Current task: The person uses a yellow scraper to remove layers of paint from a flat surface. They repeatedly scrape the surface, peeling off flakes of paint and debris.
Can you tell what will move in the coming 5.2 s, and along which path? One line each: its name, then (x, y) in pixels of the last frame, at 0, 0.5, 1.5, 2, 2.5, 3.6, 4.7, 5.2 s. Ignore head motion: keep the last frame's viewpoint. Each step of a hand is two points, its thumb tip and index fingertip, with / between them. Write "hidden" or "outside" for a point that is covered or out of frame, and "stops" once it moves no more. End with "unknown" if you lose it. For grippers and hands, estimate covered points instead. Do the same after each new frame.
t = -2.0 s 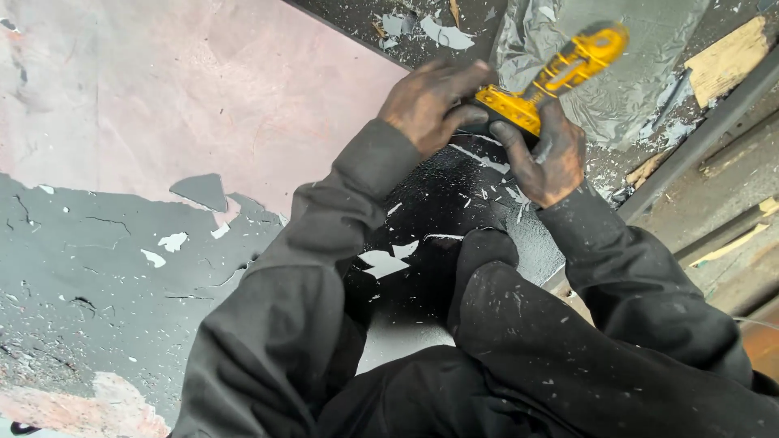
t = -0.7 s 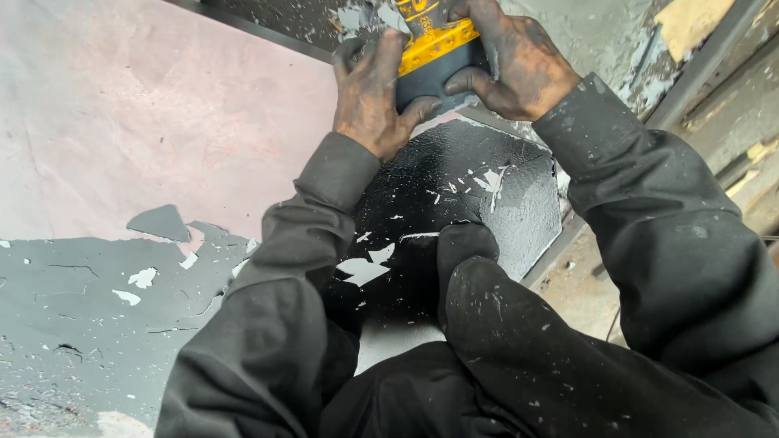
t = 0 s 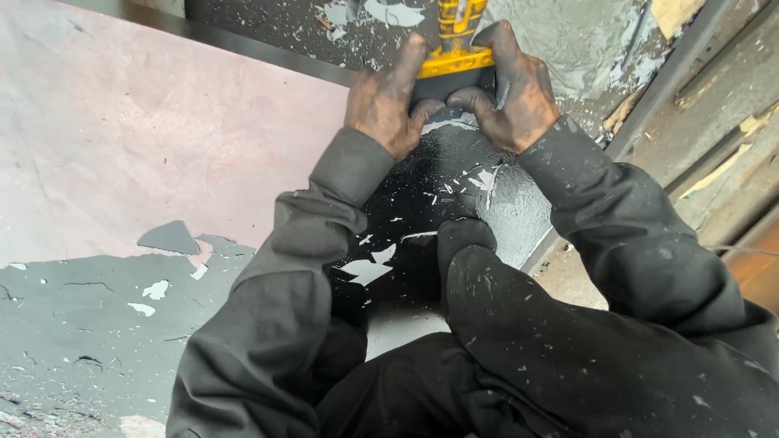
yellow-handled paint scraper: (455, 60) (466, 50) (477, 55) (473, 58) (471, 73) (452, 217) (449, 122) (464, 123)
left hand: (436, 106)/(417, 31) (445, 103)/(434, 17) (442, 101)/(456, 14) (431, 98)/(462, 13) (426, 116)/(454, 34) (413, 233)/(431, 203) (443, 159)/(426, 111) (441, 156)/(438, 103)
right hand: (449, 93)/(482, 30) (453, 93)/(491, 48) (449, 102)/(495, 60) (447, 104)/(488, 55) (463, 48)/(488, 27) (436, 227)/(446, 215) (455, 146)/(458, 71) (458, 148)/(469, 114)

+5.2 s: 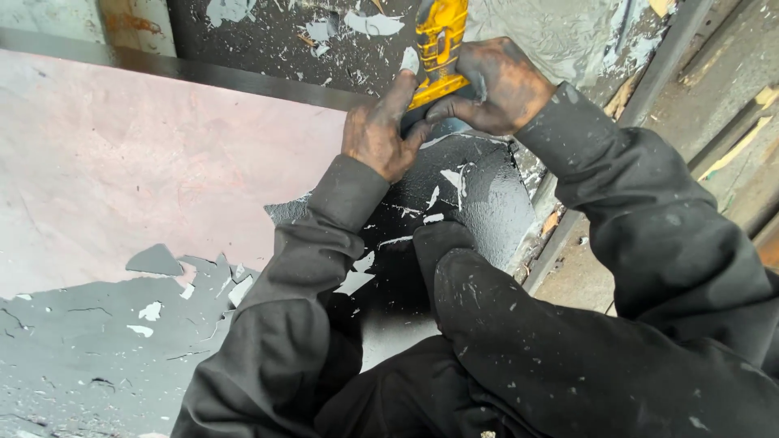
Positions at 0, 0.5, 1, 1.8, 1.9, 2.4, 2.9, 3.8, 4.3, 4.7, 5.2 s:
yellow-handled paint scraper: (438, 86) (455, 80) (500, 89) (485, 88) (485, 87) (498, 115) (477, 108) (442, 63) (404, 37) (407, 42) (412, 46)
left hand: (424, 128)/(406, 71) (437, 121)/(434, 56) (457, 117)/(484, 51) (441, 122)/(457, 62) (441, 120)/(460, 61) (436, 118)/(474, 62) (416, 156)/(418, 136) (320, 95)/(290, 65) (380, 92)/(354, 34) (383, 97)/(363, 43) (393, 102)/(371, 49)
right hand: (435, 115)/(440, 75) (440, 112)/(452, 73) (473, 111)/(502, 93) (459, 112)/(481, 91) (460, 112)/(480, 93) (469, 126)/(495, 112) (471, 136)/(490, 122) (432, 52)/(451, 41) (376, 45)/(402, 25) (380, 45)/(410, 30) (384, 48)/(416, 43)

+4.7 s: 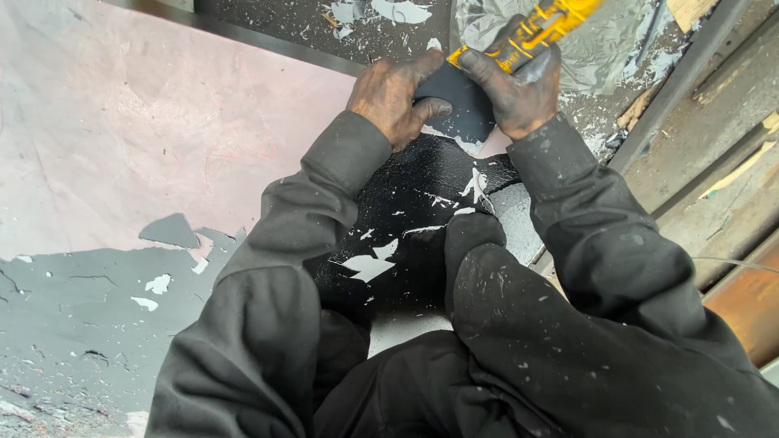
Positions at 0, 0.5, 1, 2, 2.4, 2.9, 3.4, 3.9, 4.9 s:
yellow-handled paint scraper: (487, 67) (489, 72) (497, 114) (447, 196) (501, 70) (397, 87) (417, 106) (405, 143) (364, 180)
left hand: (448, 111)/(443, 56) (453, 118)/(446, 63) (441, 128)/(460, 79) (374, 170)/(353, 106) (411, 296)/(428, 271) (361, 117)/(329, 57) (377, 140)/(373, 88) (372, 143)/(374, 104) (325, 171)/(326, 180)
right hand: (464, 63)/(492, 57) (468, 66)/(493, 69) (486, 113)/(500, 115) (448, 207)/(459, 194) (494, 88)/(509, 79) (384, 106)/(405, 76) (387, 123)/(421, 99) (376, 141)/(401, 133) (336, 181)/(354, 179)

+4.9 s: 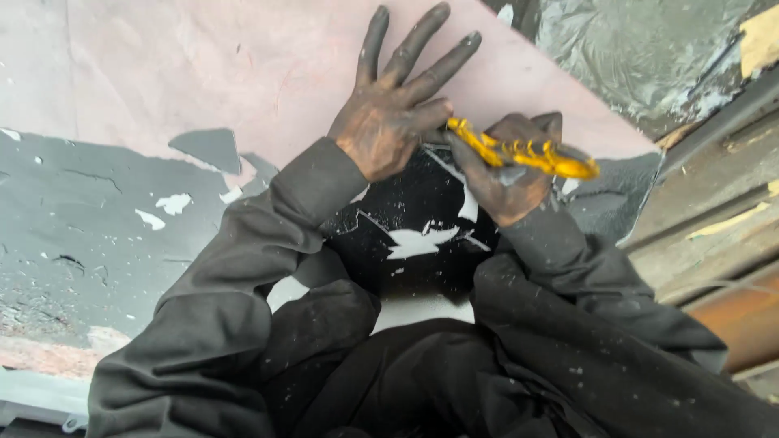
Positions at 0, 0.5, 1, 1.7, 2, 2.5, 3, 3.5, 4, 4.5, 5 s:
yellow-handled paint scraper: (480, 144) (427, 139) (394, 42) (376, 87) (388, 105) (427, 125) (403, 222) (376, 91) (363, 91) (425, 72) (443, 238)
left hand: (436, 117)/(429, 127) (378, 148)/(390, 139) (382, 97)/(354, 75) (372, 125)/(339, 77) (375, 136)/(362, 91) (381, 129)/(415, 98) (368, 228)/(389, 204) (392, 116)/(368, 76) (382, 115)/(363, 89) (417, 107)/(411, 67) (424, 239)/(432, 221)
right hand: (446, 134)/(472, 140) (402, 150)/(429, 147) (395, 83)/(416, 39) (397, 102)/(393, 60) (390, 126)/(394, 96) (413, 143)/(439, 135) (409, 225)/(416, 213) (401, 98)/(379, 53) (393, 97)/(370, 59) (430, 98)/(436, 57) (460, 242)/(452, 223)

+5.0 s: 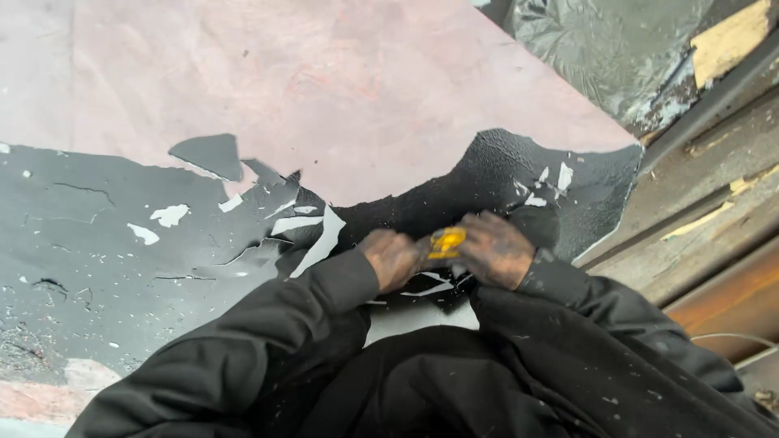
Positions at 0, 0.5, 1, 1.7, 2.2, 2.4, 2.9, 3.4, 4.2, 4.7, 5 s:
yellow-handled paint scraper: (444, 249) (500, 55) (526, 62) (474, 205) (557, 65) (548, 81) (588, 117) (472, 209) (539, 73) (512, 98) (485, 140)
left hand: (425, 249)/(434, 231) (482, 91)/(483, 43) (499, 88)/(520, 31) (447, 208)/(460, 187) (518, 107)/(539, 43) (510, 113)/(533, 58) (532, 110)/(590, 75) (438, 221)/(464, 192) (509, 99)/(529, 54) (477, 116)/(499, 86) (442, 140)/(470, 118)
right hand: (462, 255)/(456, 235) (513, 84)/(534, 36) (519, 93)/(556, 54) (482, 220)/(493, 192) (544, 109)/(586, 50) (535, 117)/(578, 68) (553, 137)/(612, 107) (470, 229)/(496, 199) (529, 112)/(563, 80) (497, 130)/(505, 104) (484, 164)/(495, 133)

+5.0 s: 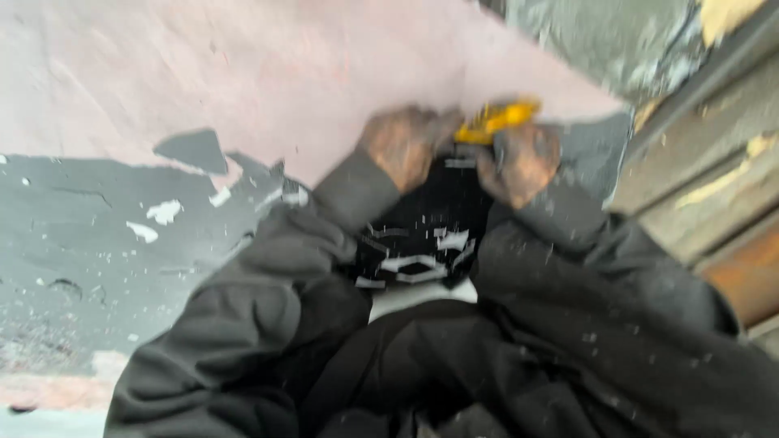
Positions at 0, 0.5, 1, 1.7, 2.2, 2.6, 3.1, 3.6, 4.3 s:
yellow-handled paint scraper: (476, 134) (466, 158) (348, 232) (384, 188) (438, 263) (430, 261) (441, 170) (479, 19) (473, 13)
left hand: (433, 140)/(456, 115) (424, 152)/(446, 135) (311, 246)/(330, 222) (59, 165)/(46, 142) outside unknown
right hand: (480, 158)/(486, 126) (444, 174)/(463, 159) (361, 257)/(367, 239) (369, 198)/(372, 189) (408, 260)/(420, 248) (405, 249)/(427, 245) (436, 178)/(450, 171) (471, 57)/outside (468, 55)/outside

